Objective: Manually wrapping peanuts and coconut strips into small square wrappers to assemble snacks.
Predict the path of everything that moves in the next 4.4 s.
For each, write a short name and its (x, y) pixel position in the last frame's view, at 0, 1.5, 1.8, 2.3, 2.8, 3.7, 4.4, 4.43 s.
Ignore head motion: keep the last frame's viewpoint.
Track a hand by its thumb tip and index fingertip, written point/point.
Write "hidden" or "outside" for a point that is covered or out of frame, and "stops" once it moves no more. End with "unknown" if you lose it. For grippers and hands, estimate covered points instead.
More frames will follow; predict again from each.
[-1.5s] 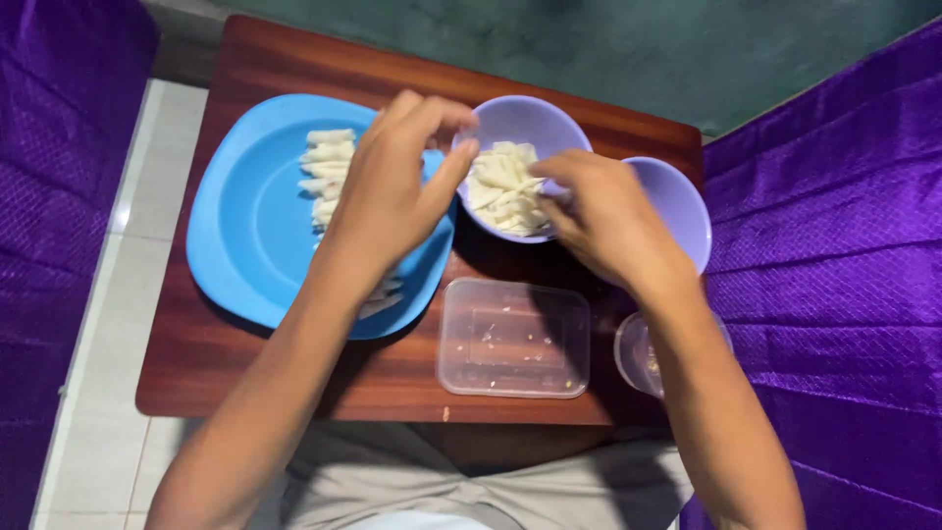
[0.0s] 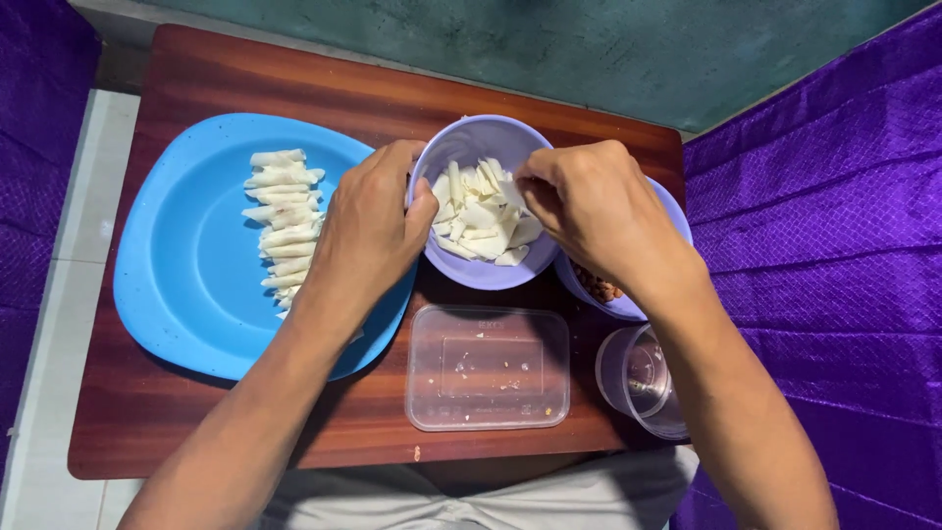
small white square wrapper: (514, 193) (538, 278) (529, 333) (487, 363) (502, 366) (486, 377) stops
left hand: (422, 186)/(430, 161) (531, 285)/(539, 278) (503, 305)/(512, 292) (483, 382)/(486, 372) (505, 379)/(507, 365) (501, 307)/(508, 306) (498, 257)/(489, 206) (501, 258)/(492, 202)
right hand: (529, 189)/(531, 197) (563, 288)/(569, 270) (566, 350)/(550, 335) (501, 379)/(498, 374) (659, 352)/(645, 348) (554, 223)/(559, 228) (546, 233)/(544, 228) (545, 236)/(542, 227)

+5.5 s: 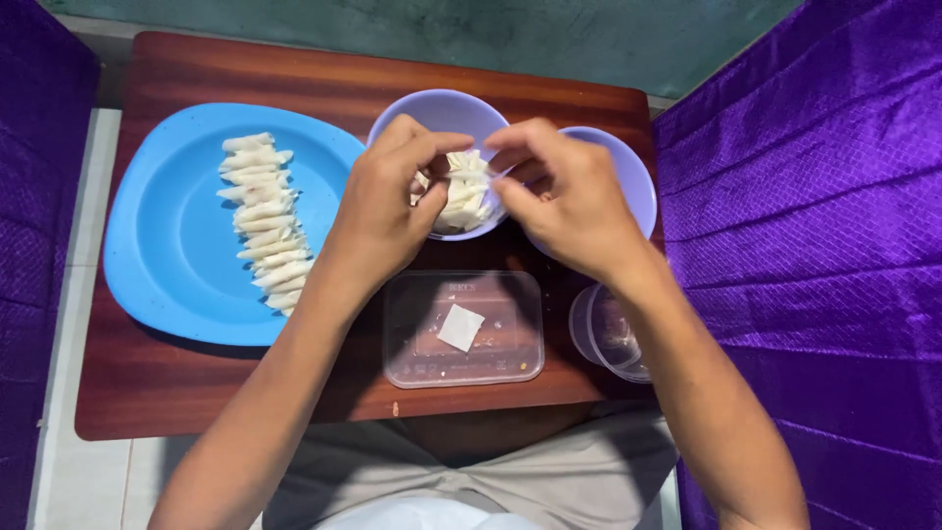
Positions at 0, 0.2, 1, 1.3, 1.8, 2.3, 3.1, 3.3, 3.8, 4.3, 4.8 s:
left hand: (443, 182)/(470, 137) (452, 195)/(483, 157) (527, 249)/(538, 232) (526, 250)/(539, 233) (526, 242)/(539, 232) (479, 322)/(483, 307) (454, 335)/(455, 327) (456, 334)/(453, 330) (456, 335)/(453, 327) (451, 330)/(451, 321) (453, 329)/(451, 319)
right hand: (500, 186)/(490, 143) (582, 167)/(565, 153) (600, 206)/(588, 201) (573, 214)/(571, 208) (572, 207)/(570, 204) (500, 346)/(489, 324) (468, 327)/(458, 324) (466, 327)/(460, 324) (470, 335)/(457, 326) (462, 324)/(455, 320) (459, 321)/(454, 317)

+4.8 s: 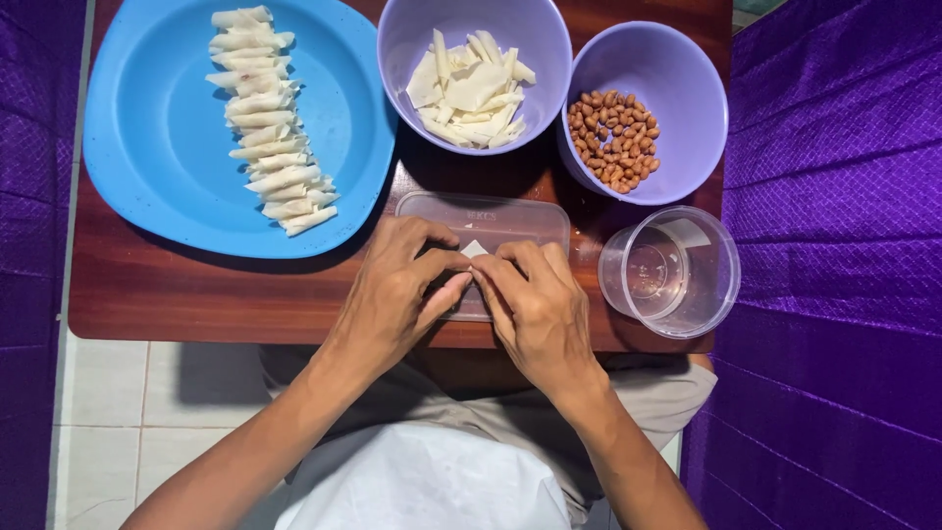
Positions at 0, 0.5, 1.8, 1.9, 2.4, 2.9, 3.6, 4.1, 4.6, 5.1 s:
small white square wrapper: (474, 253) (475, 257) (500, 277) (501, 277) (513, 284) (601, 295) (601, 294) (609, 303) (609, 307) (621, 296)
left hand: (469, 278)/(468, 266) (469, 275)/(467, 265) (498, 295)/(511, 268) (500, 296)/(514, 270) (521, 301)/(526, 298) (621, 305)/(620, 312) (622, 304)/(623, 313) (616, 310)/(620, 325) (625, 318)/(631, 323) (638, 330)/(644, 313)
right hand: (477, 269)/(472, 264) (478, 275)/(474, 270) (509, 278)/(495, 299) (509, 279)/(496, 303) (546, 320)/(531, 302) (684, 287)/(667, 307) (687, 327)/(682, 318) (672, 331)/(672, 329) (682, 321)/(703, 334) (643, 344)/(716, 335)

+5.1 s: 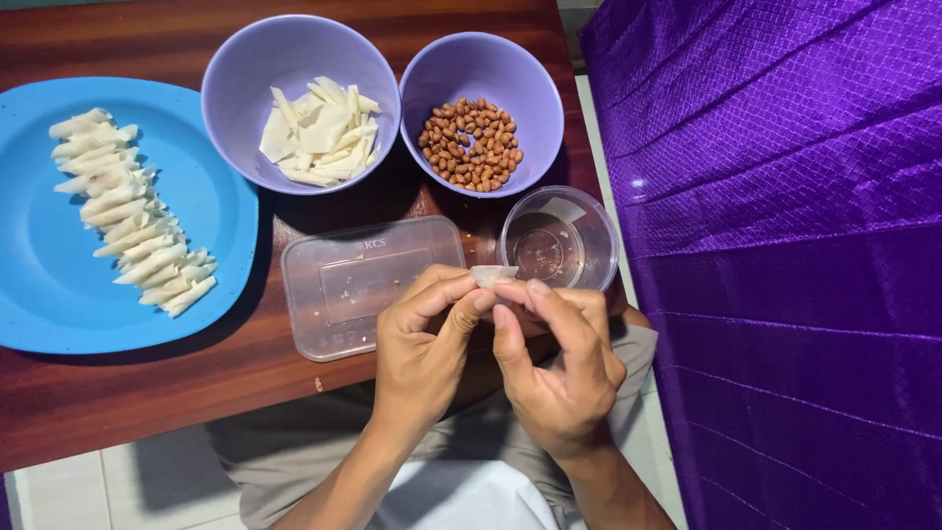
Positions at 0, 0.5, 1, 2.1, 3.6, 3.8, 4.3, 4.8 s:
small white square wrapper: (492, 275) (477, 274) (478, 291) (467, 299) (388, 339) (349, 369) (174, 303) outside
left hand: (492, 301)/(498, 284) (485, 296)/(492, 282) (482, 298)/(485, 292) (477, 310)/(467, 300) (391, 345)/(384, 337) (356, 386)/(328, 375) outside outside
right hand: (497, 312)/(534, 282) (492, 310)/(526, 276) (511, 305)/(539, 256) (501, 325)/(500, 294) (403, 354)/(398, 342) (358, 390)/(353, 369) (62, 281)/(43, 271) (25, 238)/(39, 238)

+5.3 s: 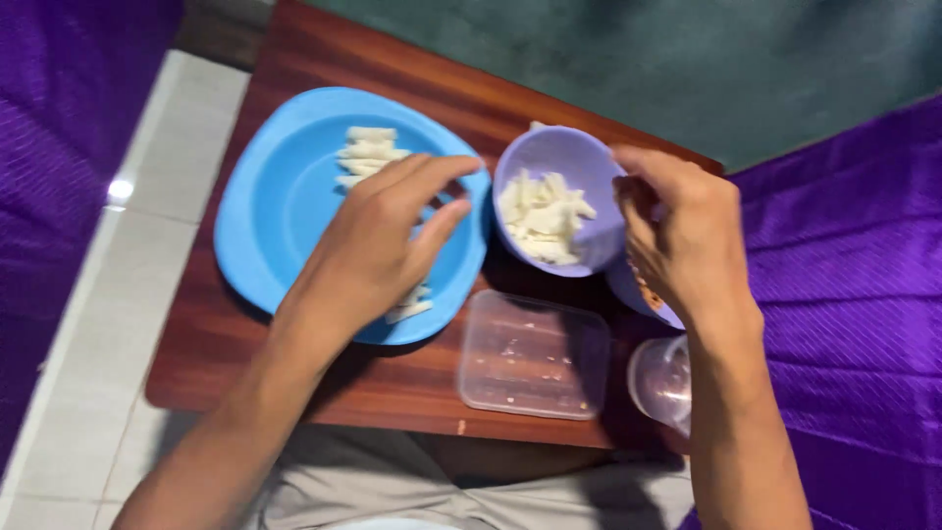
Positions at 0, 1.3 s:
left hand: (462, 205)/(486, 164) (580, 373)/(601, 306)
right hand: (614, 190)/(610, 176) (615, 341)/(630, 311)

